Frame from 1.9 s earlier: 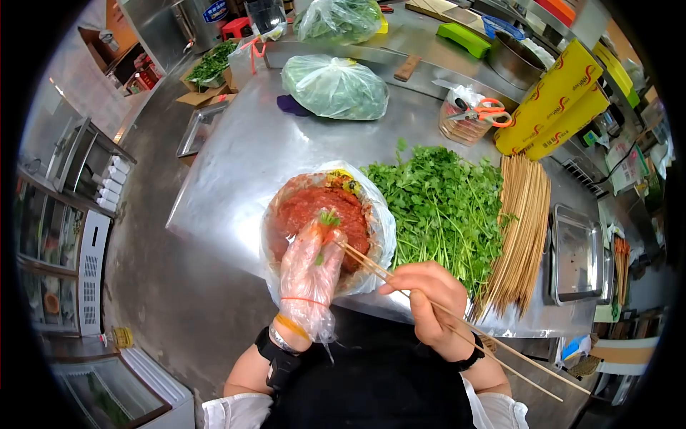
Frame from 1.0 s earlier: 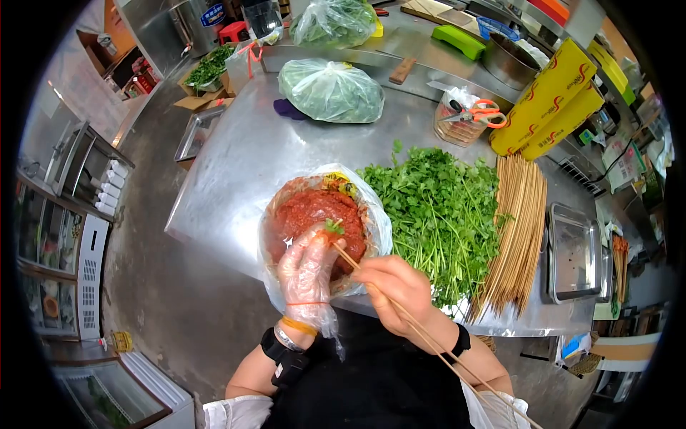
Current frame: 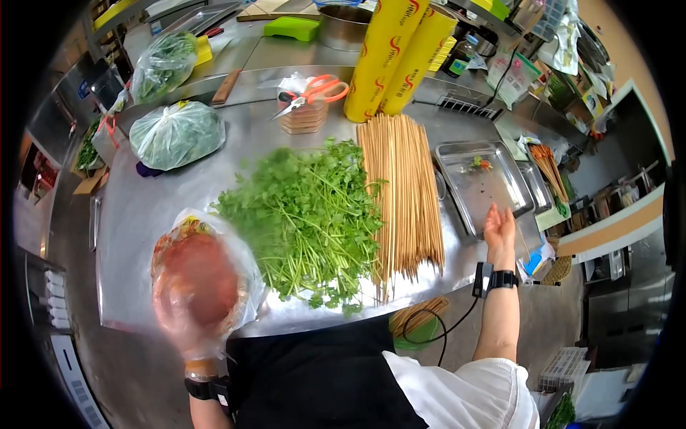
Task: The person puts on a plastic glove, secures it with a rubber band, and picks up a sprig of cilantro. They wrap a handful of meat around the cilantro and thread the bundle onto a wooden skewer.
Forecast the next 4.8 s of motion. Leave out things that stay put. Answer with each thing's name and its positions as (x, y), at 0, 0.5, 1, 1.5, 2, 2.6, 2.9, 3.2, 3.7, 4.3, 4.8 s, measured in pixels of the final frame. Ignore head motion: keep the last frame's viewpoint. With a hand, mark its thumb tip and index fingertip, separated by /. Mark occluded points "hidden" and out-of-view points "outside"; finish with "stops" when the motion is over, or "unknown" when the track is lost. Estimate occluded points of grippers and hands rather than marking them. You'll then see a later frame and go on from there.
pair of wooden skewers with meat and cilantro bundle: (497, 206) (480, 206) stops
thin cilantro stem: hidden hidden (332, 193) (359, 187) (384, 162) hidden hidden hidden hidden hidden hidden
leafy cilantro sprig: hidden hidden hidden hidden hidden hidden hidden hidden (312, 157) (315, 111) (230, 263)
left hand: (177, 289)/(164, 272) (181, 292)/(172, 274) (182, 294)/(174, 278) (178, 290)/(175, 276) (179, 289)/(176, 275) (179, 289)/(175, 277) (180, 288)/(177, 276) (179, 291)/(176, 278) (182, 291)/(177, 279) (184, 292)/(178, 277) (212, 292)/(200, 266)
right hand: (503, 204)/(497, 202) (330, 184)/(334, 178) (330, 185)/(333, 178) (361, 162)/(352, 164) (377, 132)/(376, 131) (340, 178)/(333, 175) (358, 160)/(358, 156) (357, 176)/(363, 178) (308, 129)/(310, 133) (348, 90)/(338, 87) (232, 244)/(233, 236)

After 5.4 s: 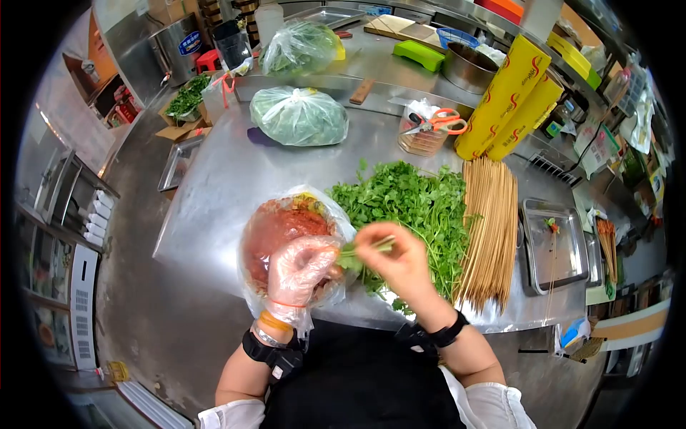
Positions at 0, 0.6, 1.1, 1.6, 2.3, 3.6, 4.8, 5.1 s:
leafy cilantro sprig: (356, 254) (336, 263) (340, 281) (360, 280) (381, 284) (372, 285) (327, 269) (333, 273)
piece of red marinated meat: hidden hidden hidden hidden hidden (279, 260) (323, 259) (325, 275)
left hand: (331, 255)/(332, 246) (320, 266)/(318, 255) (328, 287)/(326, 280) (286, 267)/(289, 256) (295, 258)/(295, 252) (279, 256)/(281, 244) (320, 273)/(323, 257) (328, 277)/(329, 261)
right hand: (369, 243)/(370, 233) (350, 266)/(343, 250) (344, 281)/(340, 271) (371, 279)/(371, 271) (391, 282)/(393, 274) (381, 287)/(382, 278) (337, 272)/(339, 263) (342, 271)/(344, 263)

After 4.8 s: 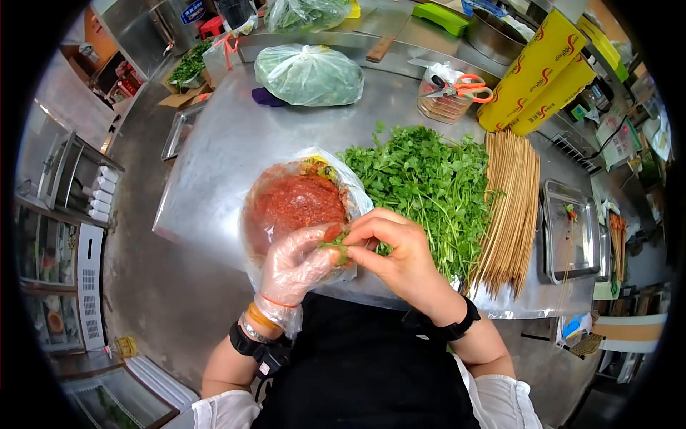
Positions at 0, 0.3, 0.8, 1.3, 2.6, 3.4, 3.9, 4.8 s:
leafy cilantro sprig: (339, 248) (345, 251) (335, 242) (330, 235) (351, 237) (341, 231) (320, 209) (303, 205)
piece of red marinated meat: (333, 235) (335, 253) (327, 246) (322, 240) (339, 242) (330, 237) (317, 220) (304, 217)
pair of wooden skewers: hidden hidden hidden (534, 233) (456, 213) (462, 208) (449, 301) (408, 317)
left hand: (330, 252)/(333, 232) (339, 255)/(341, 236) (326, 244)/(322, 227) (320, 243)/(321, 223) (335, 246)/(338, 224) (320, 237)/(333, 221) (307, 223)/(311, 203) (317, 229)/(310, 204)
right hand: (350, 252)/(353, 242) (356, 250)/(359, 241) (529, 215)/(535, 213) (535, 216)/(533, 221) (431, 197)/(414, 210) (429, 199)/(411, 209) (383, 270)/(372, 261) (352, 271)/(344, 263)

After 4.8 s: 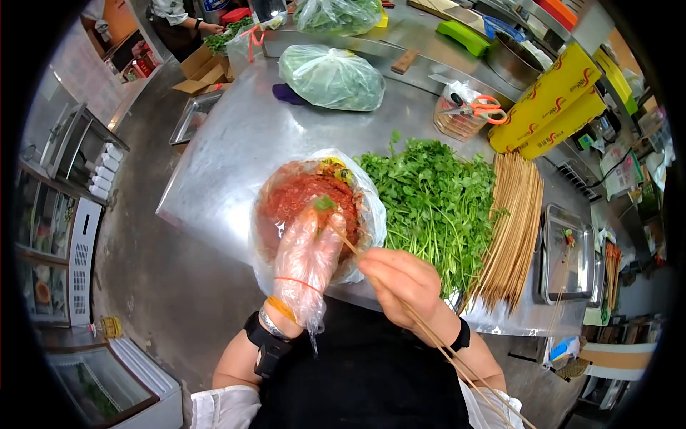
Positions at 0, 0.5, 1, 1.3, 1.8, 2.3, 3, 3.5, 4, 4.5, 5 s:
leafy cilantro sprig: (323, 204) (319, 210) (329, 196) (562, 186) (574, 240) (568, 238) stops
piece of red marinated meat: (323, 216) (313, 219) (326, 207) (557, 185) (573, 244) (568, 242) stops
pair of wooden skewers: (418, 320) (409, 323) (426, 292) (575, 267) (565, 287) stops
leafy cilantro sprig: hidden hidden hidden hidden hidden hidden (479, 241) (490, 233) (416, 251) (401, 270) (393, 265)
left hand: (336, 228)/(330, 203) (307, 221)/(310, 205) (295, 204)/(290, 187) (304, 214)/(291, 189) (310, 217)/(304, 196) (313, 224)/(315, 204) (313, 223)/(314, 203) (312, 228)/(315, 208) (399, 246)/(417, 229) (398, 252)/(398, 244) (387, 257)/(385, 251)
right hand: (368, 272)/(364, 262) (365, 279)/(348, 260) (393, 280)/(393, 271) (582, 269)/(577, 255) (570, 274)/(568, 271) (472, 213)/(477, 214) (473, 248)/(476, 248) (492, 240)/(490, 236) (424, 265)/(428, 260) (402, 276)/(407, 265) (400, 262)/(402, 252)

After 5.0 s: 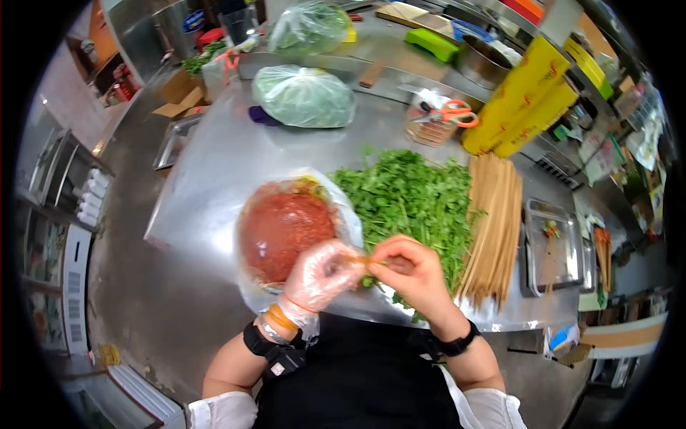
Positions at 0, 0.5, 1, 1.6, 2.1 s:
leafy cilantro sprig: (368, 273) (371, 278) (392, 284) (382, 286) (385, 287)
left hand: (362, 267)/(360, 261) (288, 214)/(293, 197) (309, 202)/(309, 199) (311, 206)/(310, 200) (306, 194)/(304, 199)
right hand: (374, 270)/(375, 261) (384, 283)/(386, 276) (402, 286)/(406, 280) (394, 288)/(397, 283) (395, 289)/(399, 283)

